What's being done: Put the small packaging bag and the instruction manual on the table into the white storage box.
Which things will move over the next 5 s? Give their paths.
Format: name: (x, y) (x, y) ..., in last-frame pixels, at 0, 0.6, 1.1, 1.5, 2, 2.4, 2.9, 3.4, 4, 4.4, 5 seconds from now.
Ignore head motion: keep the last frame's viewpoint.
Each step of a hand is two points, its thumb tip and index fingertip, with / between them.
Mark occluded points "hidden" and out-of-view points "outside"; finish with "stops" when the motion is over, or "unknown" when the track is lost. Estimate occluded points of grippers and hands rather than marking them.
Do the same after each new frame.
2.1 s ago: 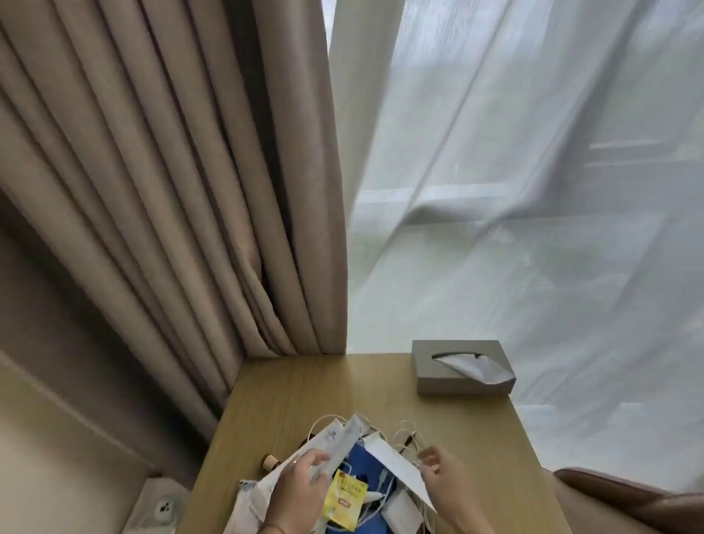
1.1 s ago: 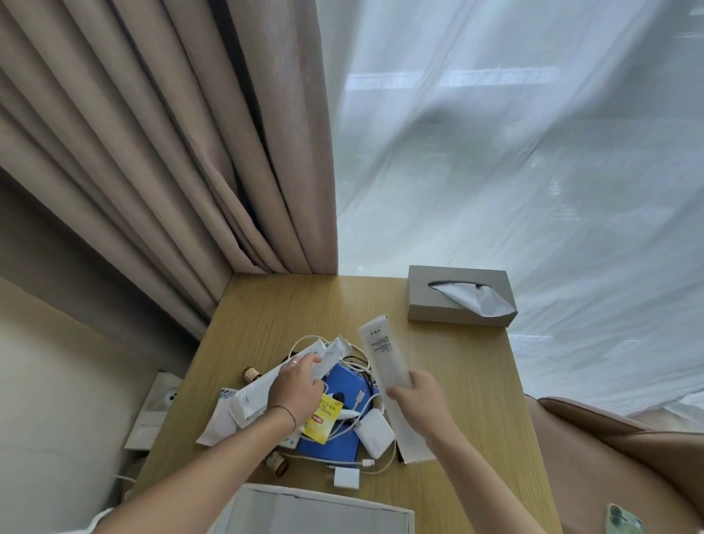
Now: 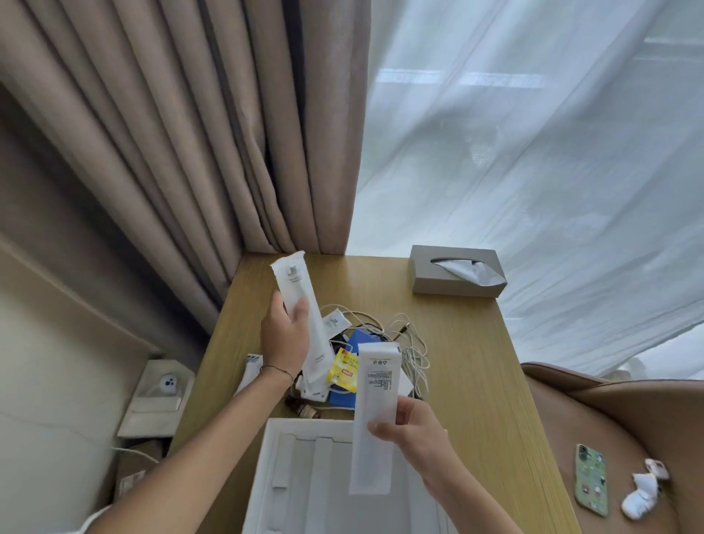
long white packet with printed text: (375, 418) (347, 515) (345, 523) (351, 490) (344, 488) (337, 486) stops
long white packet with dark logo: (305, 322) (254, 388) (260, 438) (320, 491) (365, 505) (373, 522) (373, 506) stops
long translucent white packet: (331, 324) (331, 324) (331, 324) (331, 324) (331, 324) (331, 324) (331, 324) (331, 324) (301, 341) (293, 305) (323, 370)
left hand: (302, 299)/(298, 303) (230, 361)/(227, 353) (250, 422)/(245, 396) (316, 476)/(319, 456) (371, 502)/(369, 483) (376, 510)/(367, 509) (358, 486)/(346, 490) (286, 398)/(288, 409) (252, 397)/(253, 407) (253, 385)/(260, 381) (294, 373)/(277, 341)
right hand: (369, 430)/(364, 409) (349, 509)/(346, 494) (340, 504)/(353, 506) (349, 496)/(369, 508) (397, 478)/(395, 494) (396, 481)/(391, 491) (365, 423)/(366, 441) (305, 348)/(298, 343) (298, 354)/(295, 345) (294, 305)/(298, 305) (320, 350)/(317, 350)

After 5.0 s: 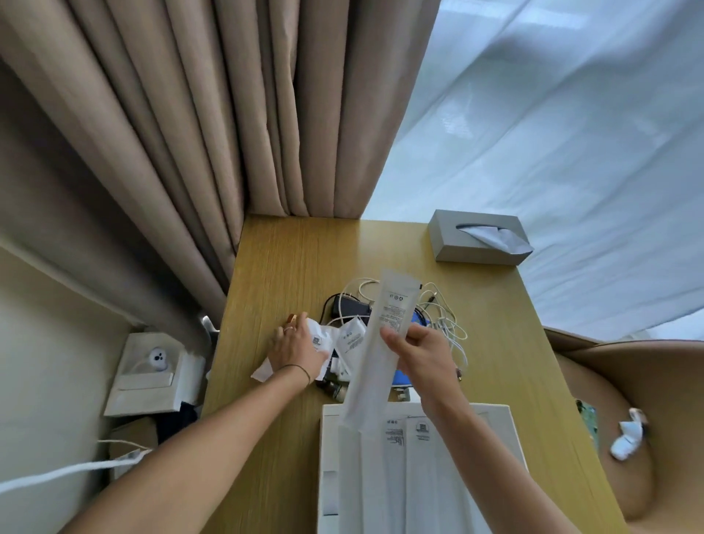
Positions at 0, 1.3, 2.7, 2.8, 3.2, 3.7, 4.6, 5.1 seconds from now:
long translucent white packet: (381, 350) (450, 480) (444, 497) stops
small white sachet with logo: (316, 345) (349, 388) (403, 494) (399, 500) (400, 517) (389, 521) stops
yellow tea bag packet: (388, 347) (388, 347) (388, 347) (388, 347) (388, 347) (388, 347) (386, 346) (400, 367)
left hand: (328, 350)/(304, 315) (361, 386)/(362, 390) (424, 502)/(424, 474) (421, 500)/(422, 481) (424, 512)/(421, 493) (422, 468)/(428, 450) (350, 363)/(359, 364) (343, 339)/(322, 329)
right hand: (381, 329)/(377, 330) (454, 474)/(457, 475) (467, 462)/(466, 474) (469, 464)/(464, 474) (470, 453)/(458, 456) (448, 375)/(435, 379) (395, 344)/(394, 342) (399, 368)/(402, 372)

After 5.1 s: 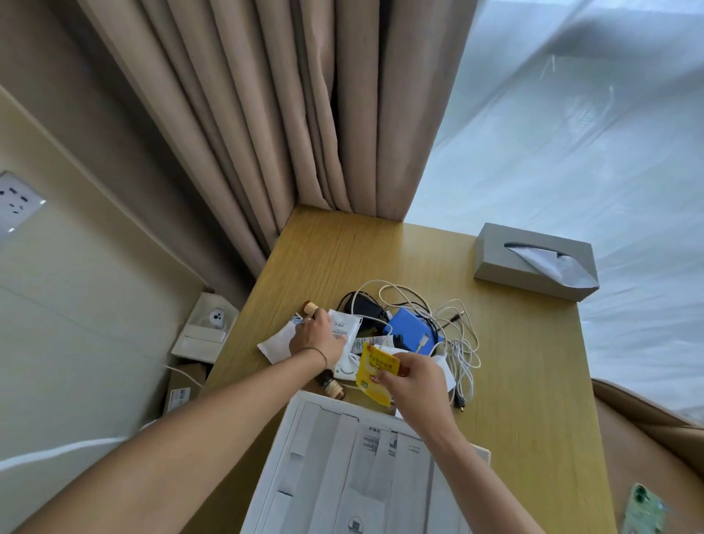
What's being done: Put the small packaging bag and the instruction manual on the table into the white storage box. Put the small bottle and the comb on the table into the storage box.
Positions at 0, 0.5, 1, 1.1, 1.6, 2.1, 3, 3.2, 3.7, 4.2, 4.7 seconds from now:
yellow tea bag packet: (377, 374) (379, 407) (369, 465) (369, 463) (369, 454) (374, 447) stops
small white sachet with printed text: (342, 334) (340, 329) (333, 331) (323, 339) (325, 438) (363, 483) (375, 497) stops
left hand: (343, 334)/(328, 321) (344, 334)/(328, 317) (334, 329)/(326, 326) (323, 336)/(316, 331) (324, 436)/(321, 423) (357, 478)/(360, 456) (371, 464)/(382, 444) (342, 428)/(353, 407) (284, 356)/(293, 344) (297, 339)/(286, 310) (299, 341)/(284, 332)
right hand: (377, 375)/(377, 379) (384, 398)/(379, 403) (373, 457)/(367, 467) (373, 454)/(371, 466) (376, 446)/(382, 464) (409, 465)/(400, 484) (399, 438)/(388, 445) (384, 400)/(373, 405) (357, 347)/(348, 350) (376, 347)/(365, 350) (374, 347)/(364, 345)

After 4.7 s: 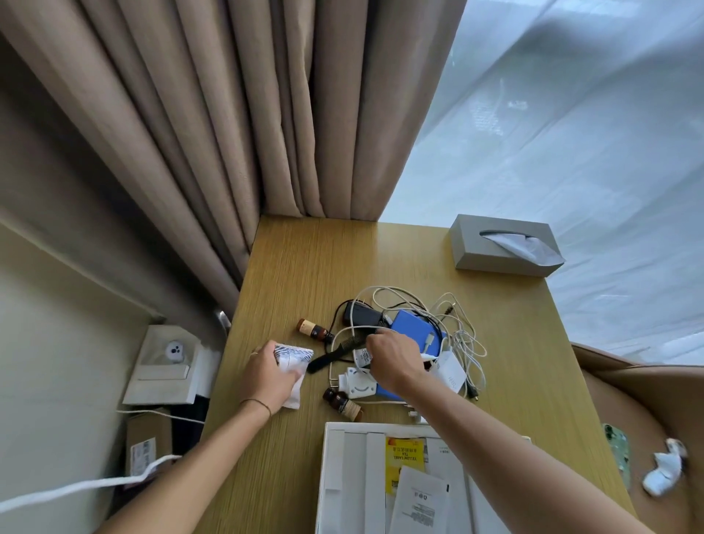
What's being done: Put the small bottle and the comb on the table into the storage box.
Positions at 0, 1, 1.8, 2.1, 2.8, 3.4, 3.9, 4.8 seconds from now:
white pouch with striped edge: (288, 373) (324, 408) (380, 461) (403, 481) (407, 513) outside outside outside
white tube with black cap: (365, 357) (375, 333) (436, 342) (473, 392) outside outside stops
black comb: (339, 351) (354, 325) (268, 376) stops
left hand: (304, 366)/(285, 359) (335, 381)/(317, 370) (378, 431)/(373, 418) (403, 455)/(399, 444) (409, 490)/(405, 474) (428, 528)/(416, 498) outside (436, 417)/(443, 407)
right hand: (387, 356)/(376, 357) (390, 350)/(387, 347) (434, 356)/(430, 354) (473, 393)/(472, 387) (464, 521)/(460, 520) (471, 508)/(462, 493) (485, 482)/(473, 471) (465, 381)/(453, 387)

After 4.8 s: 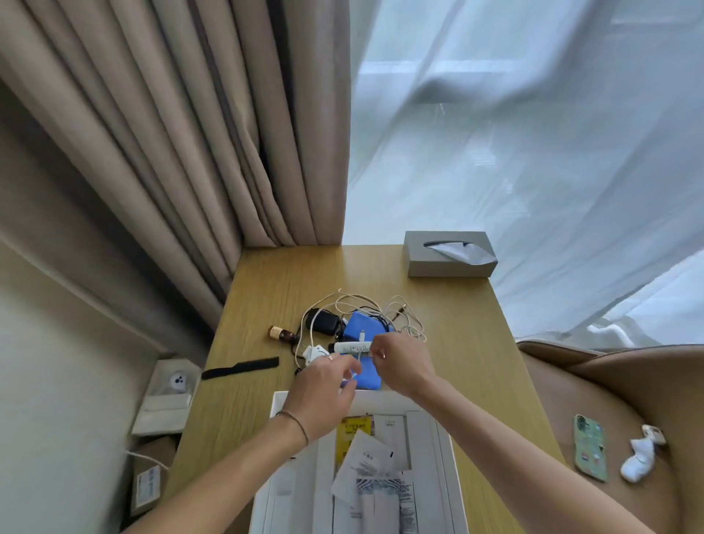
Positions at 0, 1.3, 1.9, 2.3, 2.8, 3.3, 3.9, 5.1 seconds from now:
white tube with black cap: (354, 348) (344, 338) (349, 365) (356, 415) (355, 446) (348, 441) hidden (343, 455)
small brown bottle with tan label: (283, 335) (288, 337) (292, 334) (285, 338) (291, 388) (330, 451) (392, 436) (400, 439)
left hand: (352, 375)/(360, 368) (274, 342)/(290, 327) (293, 338)/(290, 332) (292, 338)/(291, 335) (296, 389)/(295, 389) (333, 449)/(330, 434) (403, 445)/(392, 444) (310, 347)/(324, 354)
right hand: (385, 352)/(378, 359) (332, 324)/(334, 325) (345, 365)/(335, 361) (347, 408)/(353, 417) (345, 427)/(360, 444) (359, 442)/(353, 449) (422, 413)/(407, 409) (364, 352)/(349, 352)

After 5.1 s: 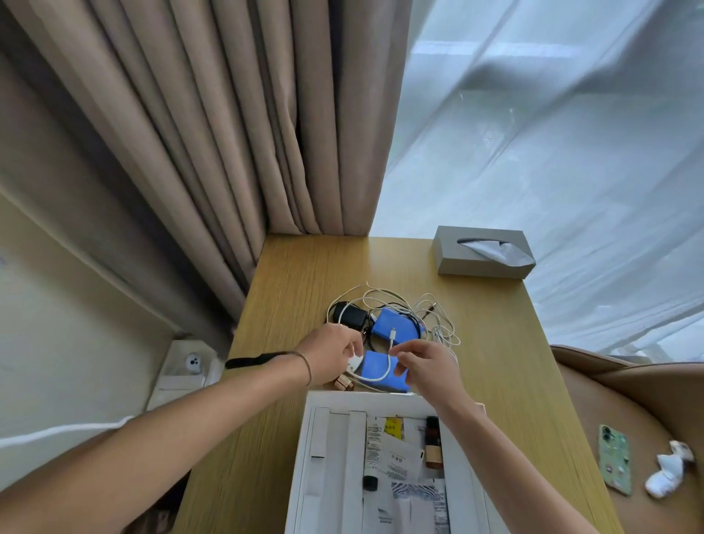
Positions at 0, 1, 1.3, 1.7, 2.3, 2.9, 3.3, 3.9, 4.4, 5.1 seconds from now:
small brown bottle with tan label: (342, 381) (333, 363) (280, 363) (230, 387) (227, 409) (267, 391) (376, 433) (420, 442) (422, 436) (422, 436)
black comb: (259, 359) (259, 359) (259, 359) (259, 359) (262, 360) (298, 322) (410, 359) (471, 427) (483, 468) (386, 484)
left hand: (345, 345)/(359, 353) (335, 372)/(337, 368) (288, 354)/(289, 355) (232, 377)/(237, 378) (232, 399)/(237, 398) (280, 393)/(268, 363) (382, 437)/(375, 405) (426, 452)/(414, 451) (399, 437)/(400, 429) (363, 458)/(374, 451)
right hand: (404, 355)/(388, 355) (407, 373)/(392, 373) (336, 356)/(321, 361) (283, 352)/(281, 352) (283, 359)/(284, 347) (305, 338)/(314, 338) (420, 381)/(426, 383) (493, 450)/(494, 446) (493, 431)/(488, 445) (395, 454)/(400, 460)

